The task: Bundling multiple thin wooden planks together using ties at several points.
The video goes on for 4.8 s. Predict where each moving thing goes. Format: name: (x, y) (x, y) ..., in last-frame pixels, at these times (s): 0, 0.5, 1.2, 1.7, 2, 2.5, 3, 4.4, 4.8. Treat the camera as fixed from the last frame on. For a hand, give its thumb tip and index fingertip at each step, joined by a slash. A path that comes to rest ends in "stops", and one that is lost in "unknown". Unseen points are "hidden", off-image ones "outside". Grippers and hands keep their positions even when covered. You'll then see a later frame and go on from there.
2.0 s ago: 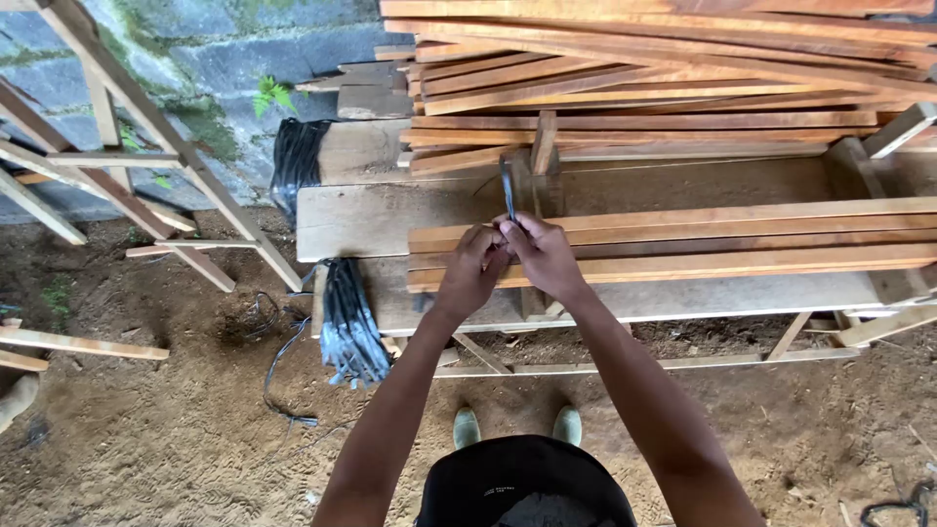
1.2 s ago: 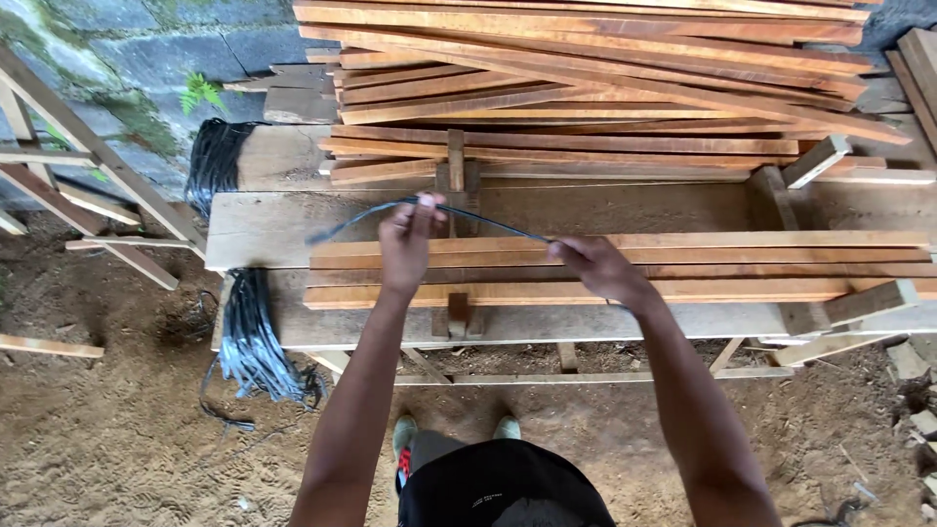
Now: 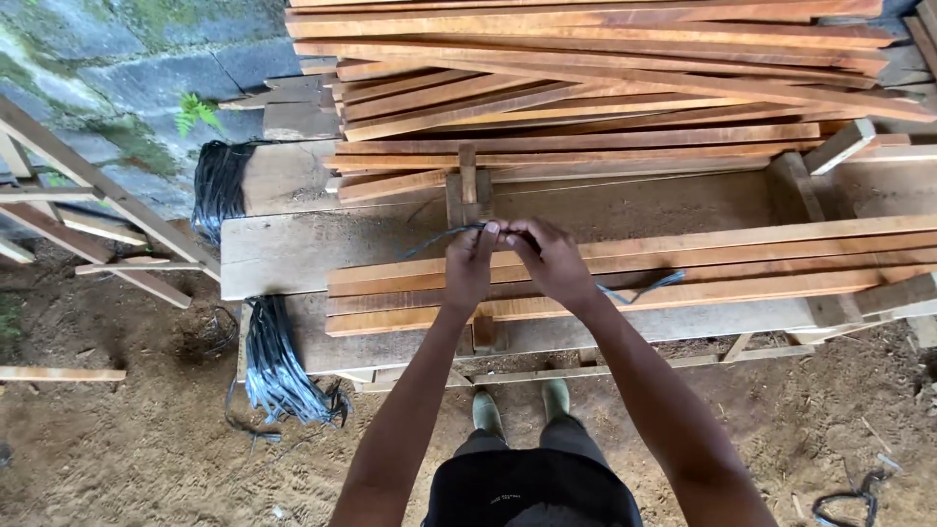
black plastic tie strip: (530, 244) (568, 221) (592, 208) (593, 201) (587, 191) (605, 200) (614, 200) (579, 294) (549, 277)
left hand: (490, 224)/(502, 226) (494, 216)/(509, 216) (503, 214)/(516, 219) (503, 224)/(512, 221) (510, 239)/(524, 245) (551, 343)/(555, 342) (533, 339)/(532, 315) (547, 314)/(562, 315) (520, 259)/(540, 276)
right hand: (509, 240)/(508, 227) (576, 226)/(571, 221) (589, 219)/(588, 200) (583, 214)/(578, 207) (577, 202)/(574, 197) (573, 205)/(568, 202) (547, 245)/(542, 246) (564, 249)/(548, 251) (549, 245)/(552, 250)

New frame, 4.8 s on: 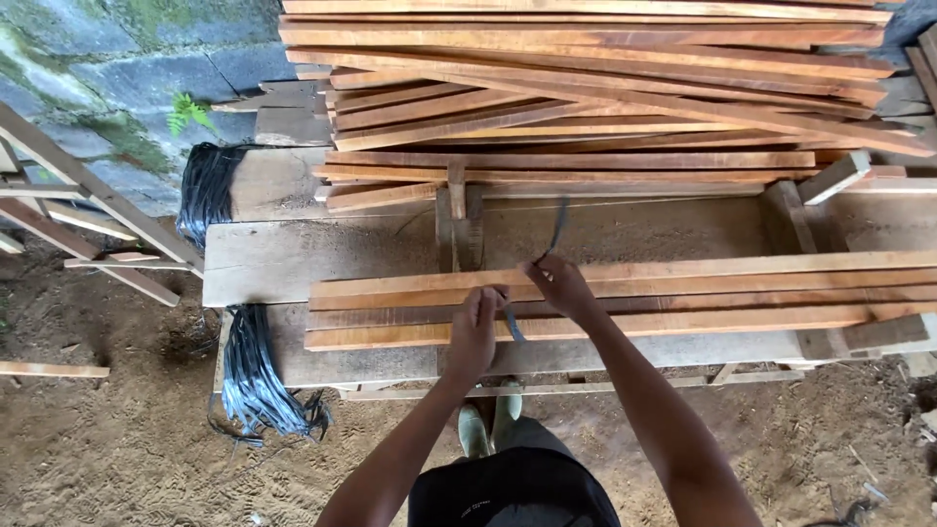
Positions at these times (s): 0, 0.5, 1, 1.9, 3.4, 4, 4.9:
black plastic tie strip: (520, 303) (515, 278) (511, 269) (509, 260) (512, 283) (508, 281) (513, 274)
left hand: (488, 287)/(507, 303) (501, 229)/(519, 249) (503, 239)/(515, 228) (510, 245)/(512, 239) (519, 265)/(513, 265) (508, 264)/(504, 288) (498, 245)/(500, 257)
right hand: (523, 268)/(527, 273) (516, 248)/(513, 257) (520, 245)/(516, 249) (531, 245)/(524, 259) (528, 260)/(522, 258) (530, 256)/(522, 251) (534, 229)/(524, 235)

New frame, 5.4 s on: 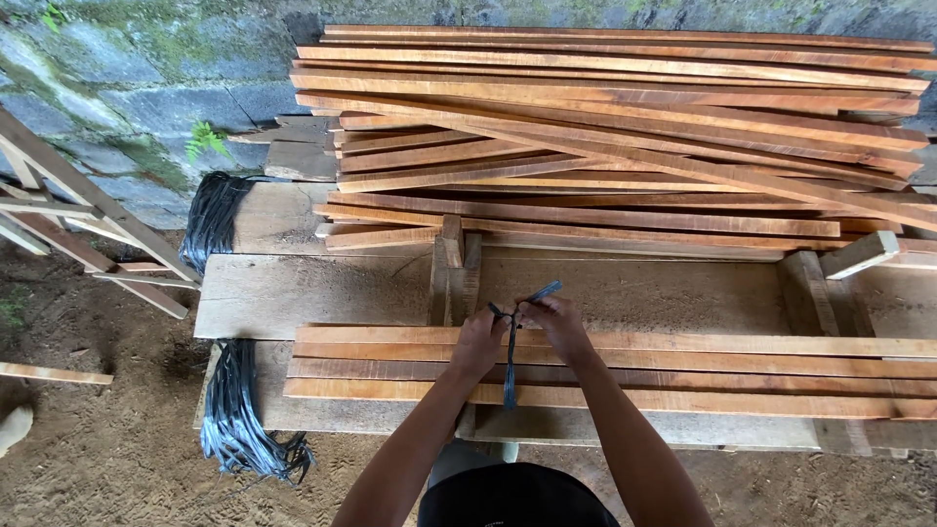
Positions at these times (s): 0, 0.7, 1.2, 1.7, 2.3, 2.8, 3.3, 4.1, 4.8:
black plastic tie strip: (512, 337) (514, 331) (502, 336) (506, 335) (506, 332) (503, 332) (503, 329) (494, 339) (504, 316)
left hand: (506, 314)/(508, 309) (506, 314)/(502, 303) (494, 319)/(491, 308) (496, 319)/(489, 315) (490, 318)/(488, 304) (494, 335)/(492, 334) (493, 341)/(492, 349) (487, 320)/(490, 327) (485, 305)/(498, 306)
right hand: (518, 305)/(517, 308) (517, 301)/(518, 299) (509, 311)/(508, 307) (509, 309)/(525, 322) (518, 294)/(519, 308) (517, 293)/(519, 302) (516, 293)/(524, 307) (500, 307)/(504, 297) (510, 288)/(514, 296)

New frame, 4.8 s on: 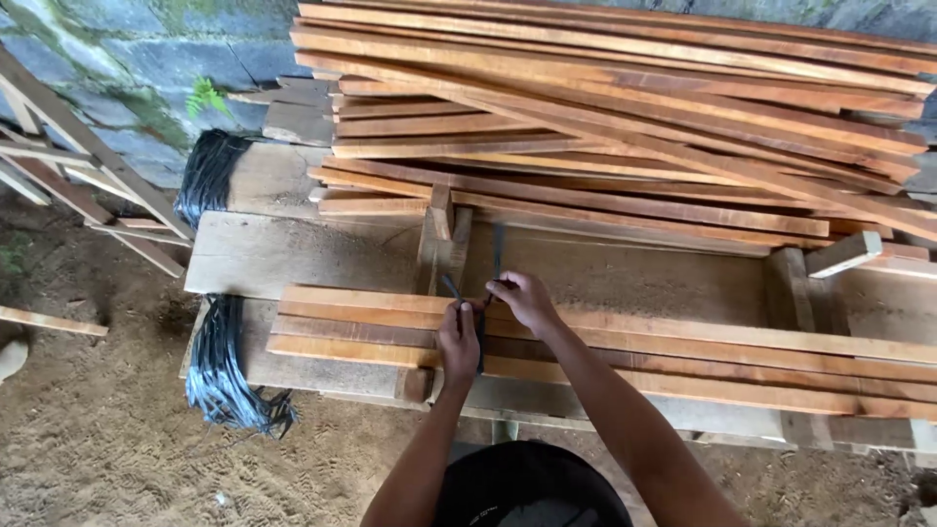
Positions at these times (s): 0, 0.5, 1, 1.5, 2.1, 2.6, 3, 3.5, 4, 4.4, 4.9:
black plastic tie strip: (482, 313) (479, 319) (484, 311) (467, 310) (468, 322) (467, 325) (464, 326) (462, 315) (469, 318) (464, 324) (459, 337)
left hand: (462, 301)/(476, 303) (458, 304)/(470, 312) (468, 316)/(478, 323) (454, 316)/(465, 324) (445, 311)/(457, 323) (458, 326)/(469, 339) (450, 328)/(464, 336) (446, 311)/(455, 328) (454, 310)/(460, 323) (448, 324)/(459, 339) (443, 332)/(457, 344)
right hand: (490, 285)/(495, 293) (487, 257)/(490, 269) (497, 249)/(493, 264) (469, 257)/(468, 277) (472, 260)/(473, 278) (477, 262)/(482, 279) (472, 269)/(470, 286) (470, 264)/(471, 279) (481, 257)/(476, 272) (474, 261)/(472, 275) (468, 279)/(465, 293)

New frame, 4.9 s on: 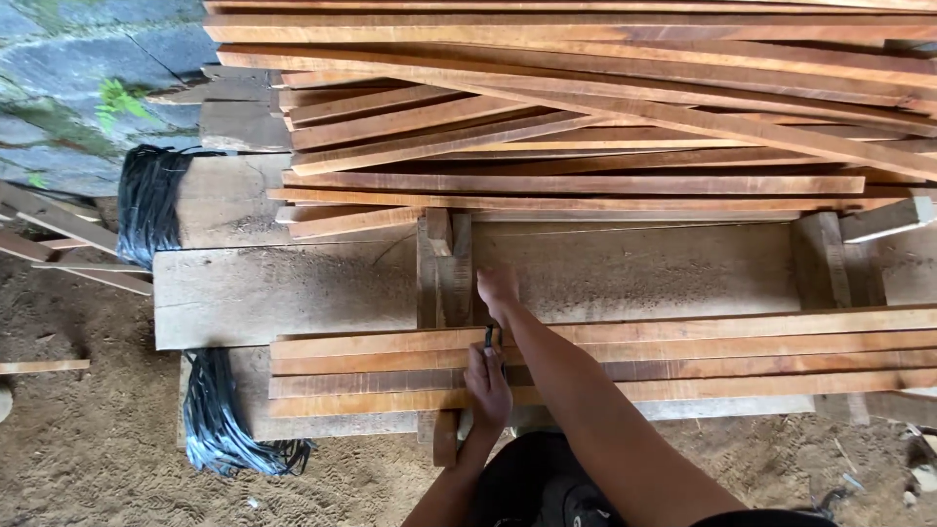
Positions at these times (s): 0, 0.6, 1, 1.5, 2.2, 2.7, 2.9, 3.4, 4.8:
black plastic tie strip: (492, 340) (494, 316) (490, 335) (485, 341) (482, 327) (488, 334) (488, 334) (481, 343) (475, 337)
left hand: (483, 348)/(500, 359) (486, 326)/(495, 342) (481, 345)/(493, 356) (473, 344)/(491, 355) (471, 339)/(486, 352) (477, 347)/(494, 357) (479, 347)/(494, 358) (477, 347)/(493, 355) (467, 277)/(469, 284)
right hand: (485, 268)/(484, 284) (490, 251)/(493, 266) (487, 259)/(486, 281) (481, 262)/(482, 278) (477, 255)/(474, 274) (480, 260)/(484, 283) (478, 260)/(480, 281) (474, 265)/(476, 282) (480, 349)/(480, 328)

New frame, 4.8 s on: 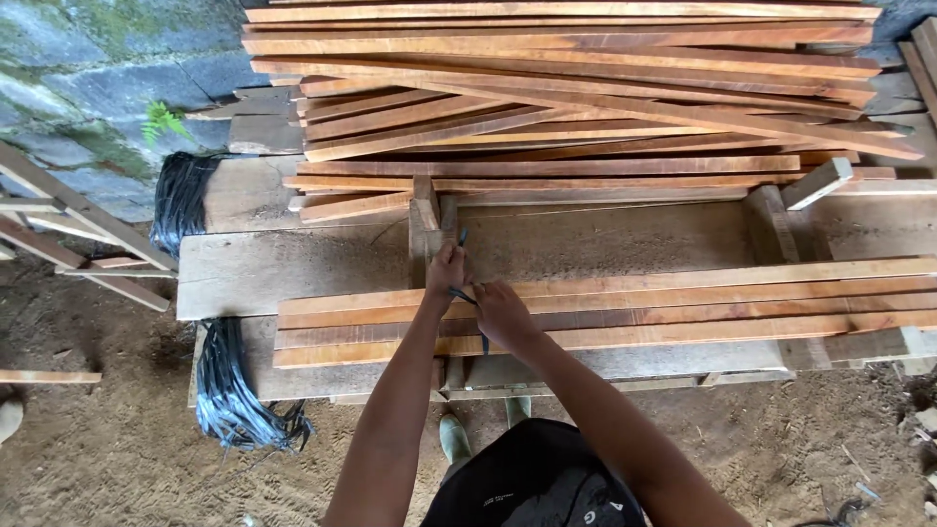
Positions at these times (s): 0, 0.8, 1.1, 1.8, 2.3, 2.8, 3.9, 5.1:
left hand: (464, 249)/(466, 257) (469, 280)/(473, 277) (478, 266)/(483, 274) (488, 277)/(488, 267) (488, 278)/(482, 278) (477, 276)/(474, 275) (476, 283)/(457, 279) (476, 286)/(478, 279)
right hand: (476, 305)/(475, 287) (479, 300)/(476, 285) (485, 295)/(480, 286) (496, 259)/(493, 259) (462, 240)/(465, 251) (484, 286)/(475, 272) (479, 288)/(476, 283) (482, 285)/(495, 287)

